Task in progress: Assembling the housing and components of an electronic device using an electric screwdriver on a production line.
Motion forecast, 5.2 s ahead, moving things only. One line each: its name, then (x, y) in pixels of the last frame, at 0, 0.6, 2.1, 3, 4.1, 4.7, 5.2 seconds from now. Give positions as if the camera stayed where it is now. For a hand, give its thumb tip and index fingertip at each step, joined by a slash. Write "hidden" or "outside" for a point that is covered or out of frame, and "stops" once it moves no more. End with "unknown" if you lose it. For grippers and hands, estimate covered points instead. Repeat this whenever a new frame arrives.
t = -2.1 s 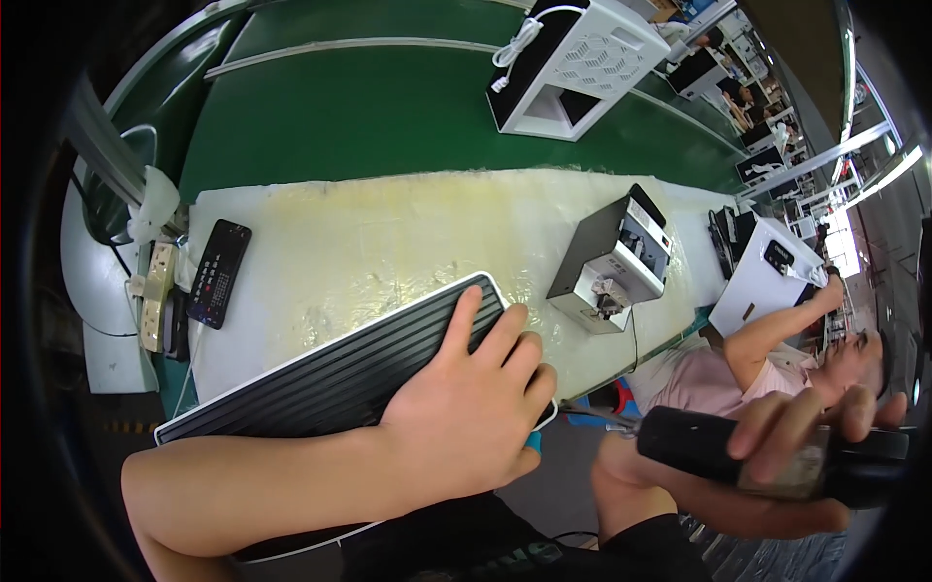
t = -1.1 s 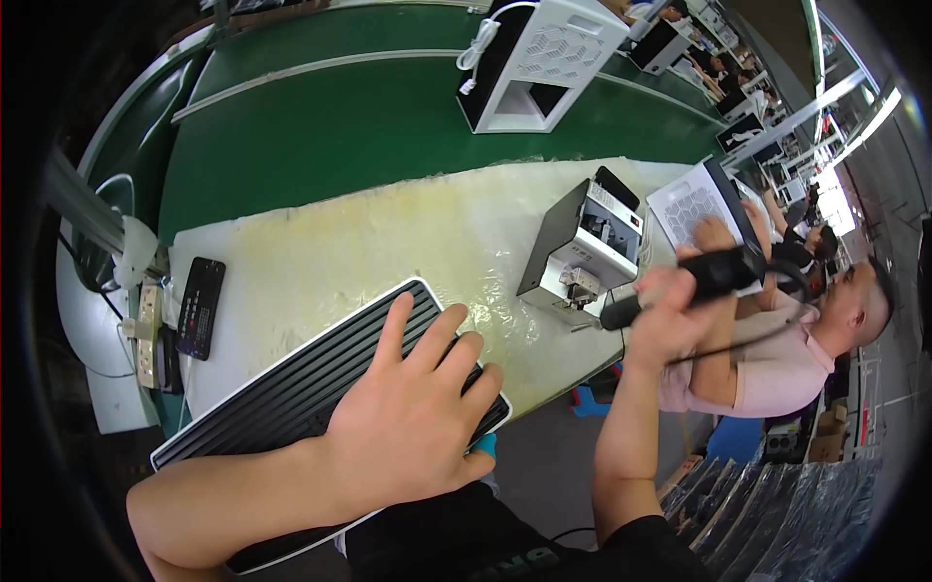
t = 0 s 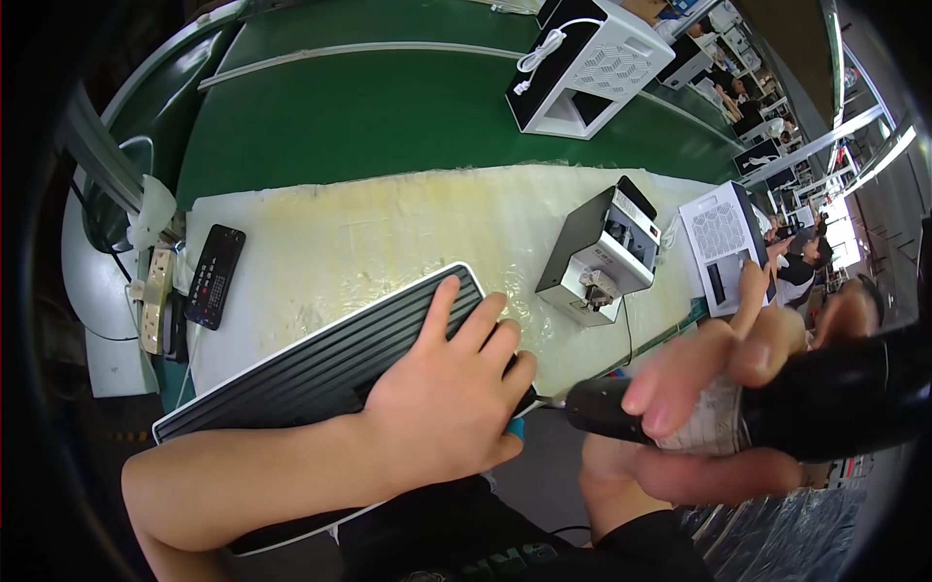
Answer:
white appliance housing with black ribbed panels: (338, 400) (365, 370) (322, 409) (365, 381) (313, 424) (329, 408) (394, 343)
black electric screwdriver: (743, 407) (690, 293) (686, 497) (737, 465) hidden (713, 466) (539, 343)
left hand: (504, 436)/(520, 362) (413, 469)/(419, 377) (334, 539)/(302, 512) (351, 519)/(322, 477) (351, 511)/(336, 479) (314, 515)/(287, 458) (308, 389)/(319, 375)
right hand: (818, 464)/(829, 291) (702, 285)/(719, 278) unknown

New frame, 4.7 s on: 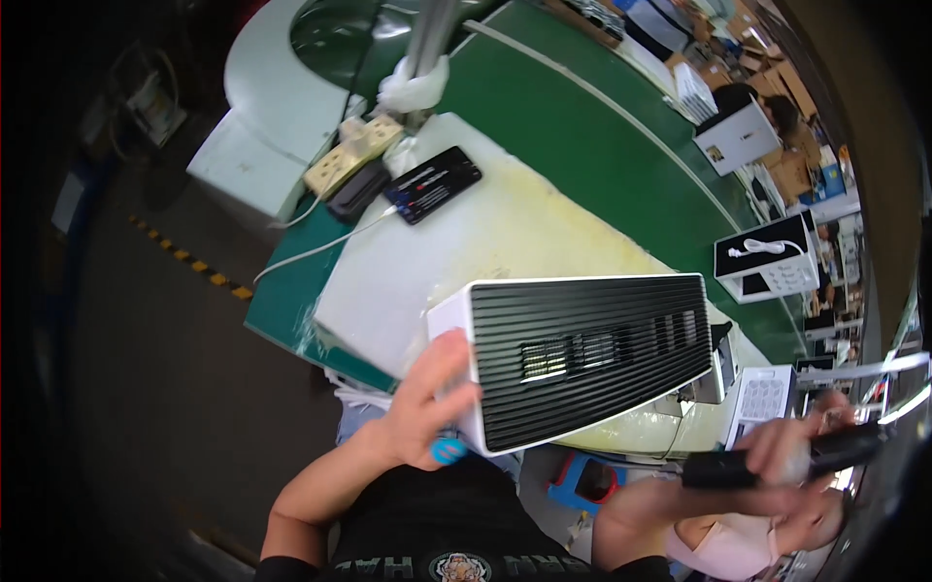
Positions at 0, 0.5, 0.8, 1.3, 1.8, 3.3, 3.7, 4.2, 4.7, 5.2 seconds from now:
white appliance housing with black ribbed panels: (580, 354) (542, 341) (526, 336) (523, 372) (559, 383) (583, 393) (605, 391) (570, 386) (549, 383) (555, 387)
black electric screwdriver: (782, 460) (632, 403) (650, 432) (646, 427) (756, 425) (811, 385) (757, 408) (808, 423) (806, 313) (810, 288)
left hand: (462, 437)/(482, 374) (441, 329)/(450, 325) (378, 268)/(394, 272) (279, 248)/(304, 264) (519, 243)/(553, 244) (652, 383)/(660, 363) (627, 371)/(634, 346) (570, 350)/(587, 317) (574, 349)/(583, 327) (557, 327)/(565, 312)
right hand: (815, 490)/(841, 409) (652, 399)/(633, 385) (661, 438)/(650, 398) (651, 433)/(633, 401) (760, 423)/(772, 427) (824, 414)/(829, 364) (764, 405)/(777, 411) (842, 449)/(851, 403) (857, 355)/(850, 251) (844, 348)/(831, 222)

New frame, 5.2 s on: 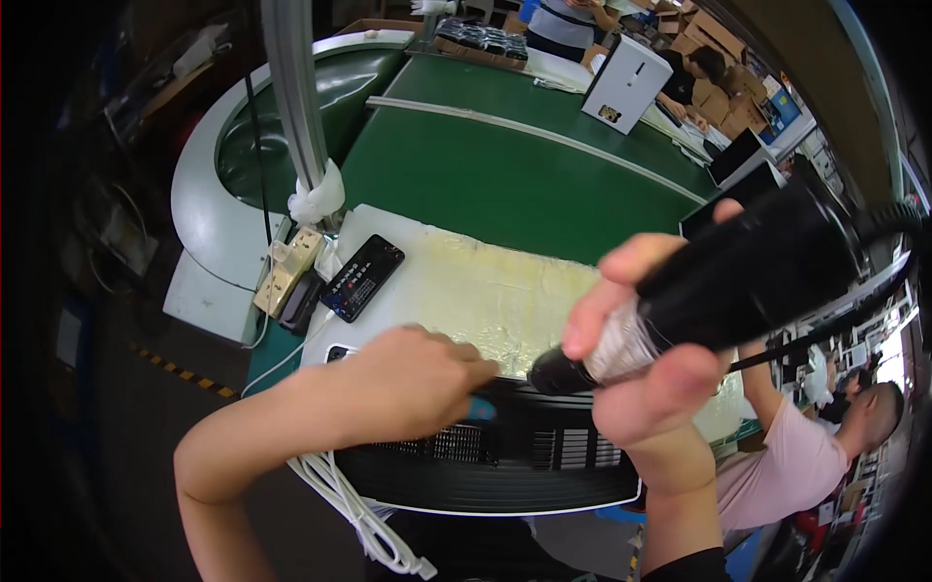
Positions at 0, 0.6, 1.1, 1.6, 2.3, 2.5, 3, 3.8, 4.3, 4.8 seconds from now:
white appliance housing with black ribbed panels: (484, 448) (466, 437) (546, 399) (532, 427) (527, 436) (523, 416) (529, 416) (542, 415) (523, 441) (518, 450)
black electric screwdriver: (692, 303) (761, 396) (800, 438) (632, 365) (521, 348) (756, 388) (768, 396) (774, 459) (519, 394) (485, 363)
left hand: (469, 394)/(479, 376) (295, 363)/(305, 336) (422, 447)/(404, 393) (445, 447)/(427, 401) (440, 444)/(424, 397) (427, 442)/(413, 396) unknown
right hand: (745, 388)/(727, 186) (772, 391)/(786, 390) (857, 438)/(871, 393) (802, 447)/(785, 210) (491, 478)/(558, 200) (790, 482)/(809, 276) (771, 385)/(788, 386) unknown

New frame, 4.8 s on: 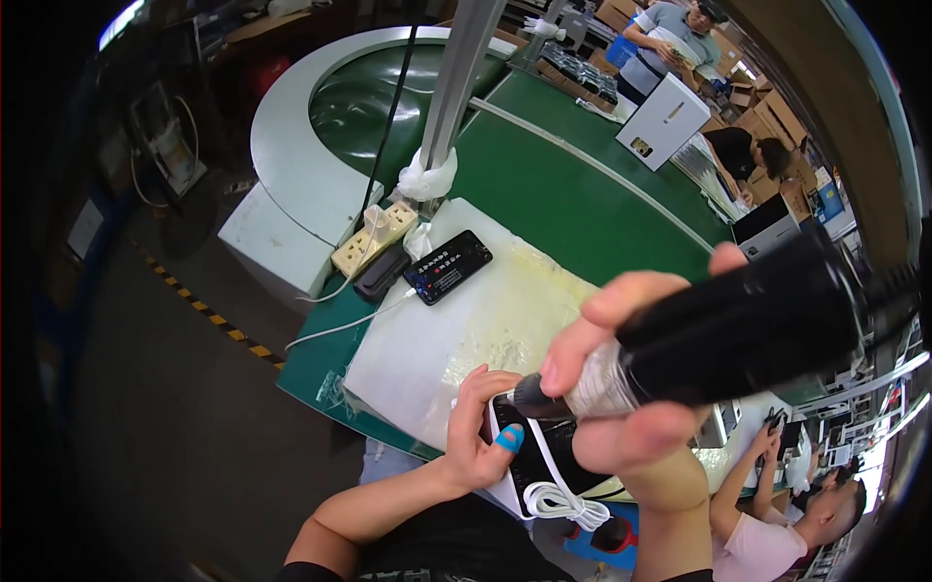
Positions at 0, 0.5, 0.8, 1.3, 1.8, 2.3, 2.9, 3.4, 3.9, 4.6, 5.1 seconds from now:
white appliance housing with black ribbed panels: (568, 451) (555, 415) (520, 406) (501, 294) (593, 160) (662, 206) stops
black electric screwdriver: (684, 346) (776, 438) (757, 445) (770, 456) (765, 415) (683, 330) (625, 332) (633, 314) (638, 306) (632, 353) (645, 366)
left hand: (520, 428)/(512, 384) (466, 390)/(465, 405) (468, 395)/(463, 410) (603, 206)/(617, 199) (657, 157)/(699, 159) (571, 343)/(574, 336) (562, 402)/(567, 392) (625, 376)/(641, 367) (702, 385)/(707, 388) (512, 340)/(518, 335) (503, 337)/(510, 335)
right hand: (802, 420)/(795, 258) (810, 440)/(817, 377) (785, 436)/(797, 400) (785, 459)/(804, 428) (777, 430)/(780, 386) (709, 319)/(690, 307) (651, 310)/(630, 307) (638, 303)/(627, 300) (639, 294)/(628, 290) (633, 327)/(641, 329) (767, 405)/(760, 403)

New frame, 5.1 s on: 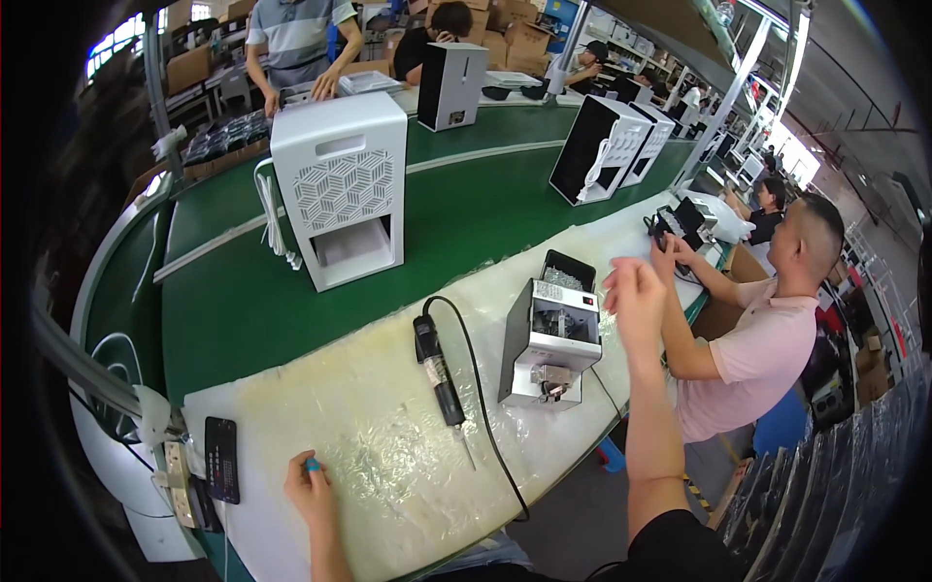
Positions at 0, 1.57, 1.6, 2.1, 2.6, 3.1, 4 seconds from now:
left hand: (311, 463)/(315, 455) (536, 251)/(534, 247) (539, 253)/(536, 248) (536, 260)/(532, 248) (536, 259)/(532, 247) (537, 257)/(534, 244) (538, 252)/(534, 242)
right hand: (617, 267)/(606, 270) (609, 253)/(606, 260) (608, 255)/(605, 262) (607, 264)/(604, 254) stops

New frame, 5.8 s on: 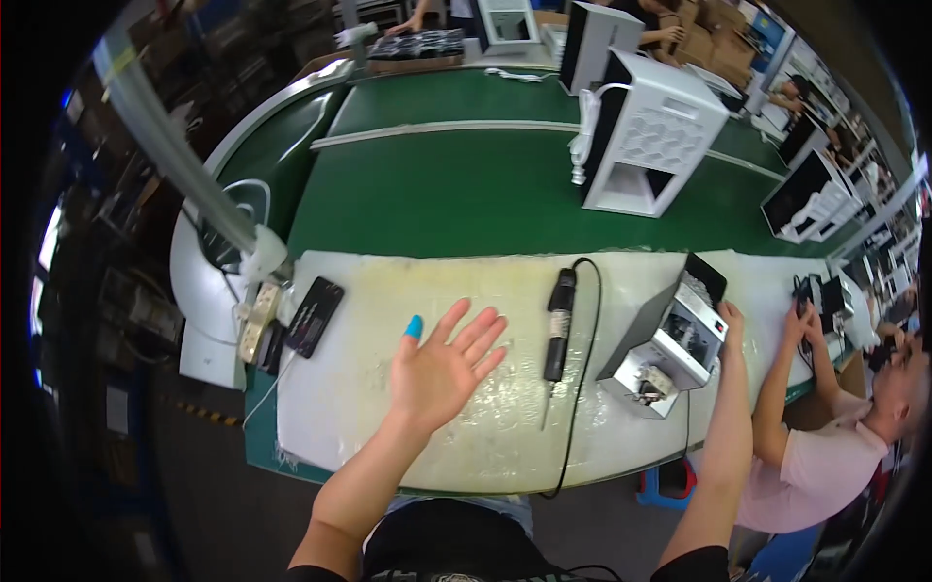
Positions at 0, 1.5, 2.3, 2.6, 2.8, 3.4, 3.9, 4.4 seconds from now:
left hand: (404, 324)/(450, 310) (603, 580)/(630, 564) (396, 293)/(411, 283) (406, 295)/(420, 290) (407, 298)/(419, 294) (412, 294)/(421, 286) (404, 296)/(415, 289) (396, 301)/(407, 293)
right hand: (717, 302)/(716, 300) (662, 549)/(653, 524) (413, 301)/(401, 335) (426, 297)/(414, 320) (428, 301)/(413, 326) (430, 293)/(415, 317) (417, 292)/(402, 320) (409, 295)/(393, 324)

